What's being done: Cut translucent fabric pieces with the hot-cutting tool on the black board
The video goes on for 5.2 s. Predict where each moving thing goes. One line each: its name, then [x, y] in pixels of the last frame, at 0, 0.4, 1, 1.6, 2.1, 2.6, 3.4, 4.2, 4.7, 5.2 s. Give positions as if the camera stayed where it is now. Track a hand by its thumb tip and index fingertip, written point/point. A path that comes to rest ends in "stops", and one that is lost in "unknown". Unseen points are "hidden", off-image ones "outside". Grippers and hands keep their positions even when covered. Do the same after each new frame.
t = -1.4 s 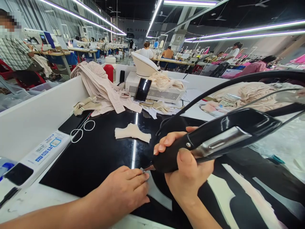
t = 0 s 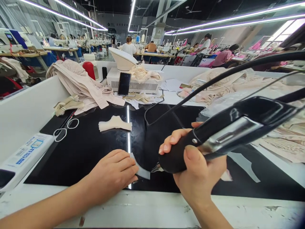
black hot-cutting tool: [222, 134] [214, 138] [208, 141] [207, 143] [212, 147] [205, 138] [151, 121] [137, 122] [138, 127] [165, 122]
translucent white fabric piece: [138, 168] [143, 174] [146, 176] [145, 177] [144, 177] [131, 163] [126, 165] [119, 168] [119, 169] [127, 167]
left hand: [138, 175]/[138, 170] [146, 177]/[146, 170] [147, 176]/[146, 175] [145, 177]/[146, 175] [146, 178]/[145, 176] [123, 171]/[127, 161] [110, 174]/[113, 163] [102, 162]/[112, 160] [100, 166]/[113, 168] [115, 166]/[124, 163]
right hand: [184, 141]/[195, 127] [180, 143]/[192, 134] [172, 146]/[189, 140] [172, 146]/[186, 139] [179, 155]/[187, 141] [177, 140]/[184, 128] [123, 131]/[137, 119] [111, 132]/[124, 121] [109, 139]/[123, 125] [140, 126]/[153, 114]

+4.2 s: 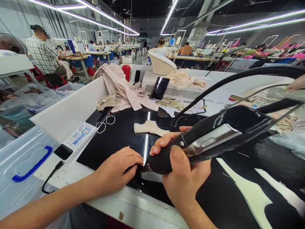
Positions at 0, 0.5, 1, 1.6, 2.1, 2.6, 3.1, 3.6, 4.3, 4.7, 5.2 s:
black hot-cutting tool: [210, 138] [217, 145] [270, 150] [235, 144] [229, 148] [226, 162] [245, 159] [262, 152] [242, 150] [233, 157] [235, 177]
translucent white fabric piece: [153, 177] [152, 178] [165, 180] [164, 181] [163, 182] [158, 181] [162, 176] [151, 167] [151, 169] [151, 173] [152, 173]
left hand: [135, 165]/[145, 166] [133, 168]/[146, 174] [150, 173]/[161, 174] [149, 193]/[164, 171] [149, 199]/[164, 172] [148, 196]/[165, 172] [147, 187]/[150, 181] [144, 154]/[150, 153] [152, 198]/[162, 171] stops
right hand: [171, 140]/[182, 132] [172, 148]/[183, 136] [220, 145]/[232, 133] [198, 142]/[209, 130] [194, 144]/[207, 133] [197, 157]/[205, 140] [208, 150]/[222, 137] [215, 146]/[231, 135] [195, 145]/[212, 135] [194, 151]/[207, 139] [197, 168]/[212, 152]

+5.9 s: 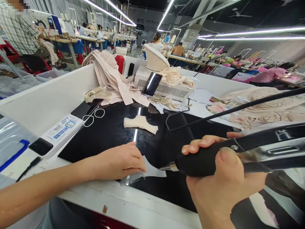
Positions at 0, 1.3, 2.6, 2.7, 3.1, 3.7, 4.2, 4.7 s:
black hot-cutting tool: [250, 151] [236, 152] [261, 155] [257, 152] [244, 150] [244, 145] outside outside
translucent white fabric piece: [147, 169] [148, 164] [145, 169] [147, 169] [147, 169] [148, 169] [141, 163] [139, 146]
left hand: [141, 170]/[144, 175] [137, 188]/[148, 176] [144, 191]/[155, 172] [142, 191]/[156, 172] [141, 190]/[155, 171] [141, 186]/[152, 169] [134, 156]/[136, 158] [142, 139]/[138, 139]
right hand: [210, 142]/[229, 134] [197, 143]/[212, 136] [222, 144]/[240, 138] [218, 143]/[234, 138] [204, 143]/[218, 137] [212, 138]/[229, 135] [242, 163]/[304, 172] [151, 141]/[150, 147]

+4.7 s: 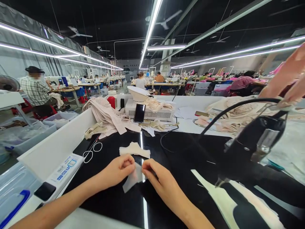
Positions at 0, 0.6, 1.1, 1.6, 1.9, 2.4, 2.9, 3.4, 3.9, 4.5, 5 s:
translucent white fabric piece: [134, 175] [135, 147] hidden hidden hidden hidden hidden hidden hidden hidden hidden
translucent white fabric piece: hidden hidden hidden hidden hidden hidden hidden [240, 166] outside [173, 218] [153, 202]
left hand: [136, 166]/[133, 167] [131, 147]/[131, 145] [129, 149]/[127, 149] [166, 198]/[166, 203] outside outside/[219, 226] outside/[224, 228] outside/[221, 228] [212, 208]/[222, 225] [168, 201]/[162, 202] [147, 189]/[142, 190]
right hand: [144, 167]/[144, 174] [137, 147]/[139, 144] [139, 200]/[139, 204] [235, 224]/[228, 221] [238, 224]/[223, 224] [239, 219]/[230, 227] [236, 221]/[232, 228] [268, 174]/[255, 174] outside [190, 214]/[182, 207] [168, 212]/[164, 206]

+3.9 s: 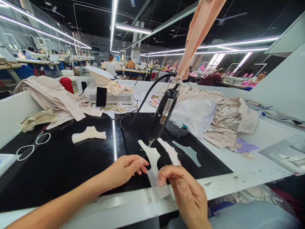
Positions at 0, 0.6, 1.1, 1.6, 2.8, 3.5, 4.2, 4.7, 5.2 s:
translucent white fabric piece: [157, 180] [111, 176] [97, 171] [91, 178] [105, 169] stops
left hand: [144, 160]/[149, 168] [113, 166]/[110, 168] [98, 162]/[94, 164] [98, 166]/[94, 170] [94, 170]/[93, 176] [95, 169]/[90, 178] [95, 169]/[92, 176] [96, 168]/[93, 175] [95, 169]/[94, 174]
right hand: [179, 178]/[161, 180] [127, 168]/[125, 166] [111, 174]/[109, 170] [107, 170]/[103, 171] [169, 151]/[169, 153] [163, 148]/[165, 143] [164, 146]/[166, 144] [165, 145]/[167, 142] [174, 141]/[175, 139]

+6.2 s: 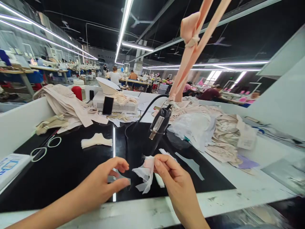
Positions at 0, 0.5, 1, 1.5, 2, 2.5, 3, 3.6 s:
translucent pinkish fabric piece: [147, 173] [154, 169] [140, 179] [122, 183] [121, 181] [113, 174] [111, 172] [112, 171]
small translucent fabric piece: hidden [130, 162] [121, 150] [117, 152] stops
left hand: [126, 178]/[128, 170] [127, 157]/[124, 161] [133, 166]/[133, 161] [127, 161]/[121, 172] [119, 161]/[117, 171] [109, 166]/[104, 170] [102, 164]/[99, 168] [101, 165]/[96, 169]
right hand: [154, 158]/[151, 163] [163, 157]/[156, 158] [143, 163]/[140, 168] [129, 164]/[121, 174] [119, 172]/[116, 181] [118, 177]/[117, 182] [121, 175]/[122, 180] [124, 172]/[124, 177]

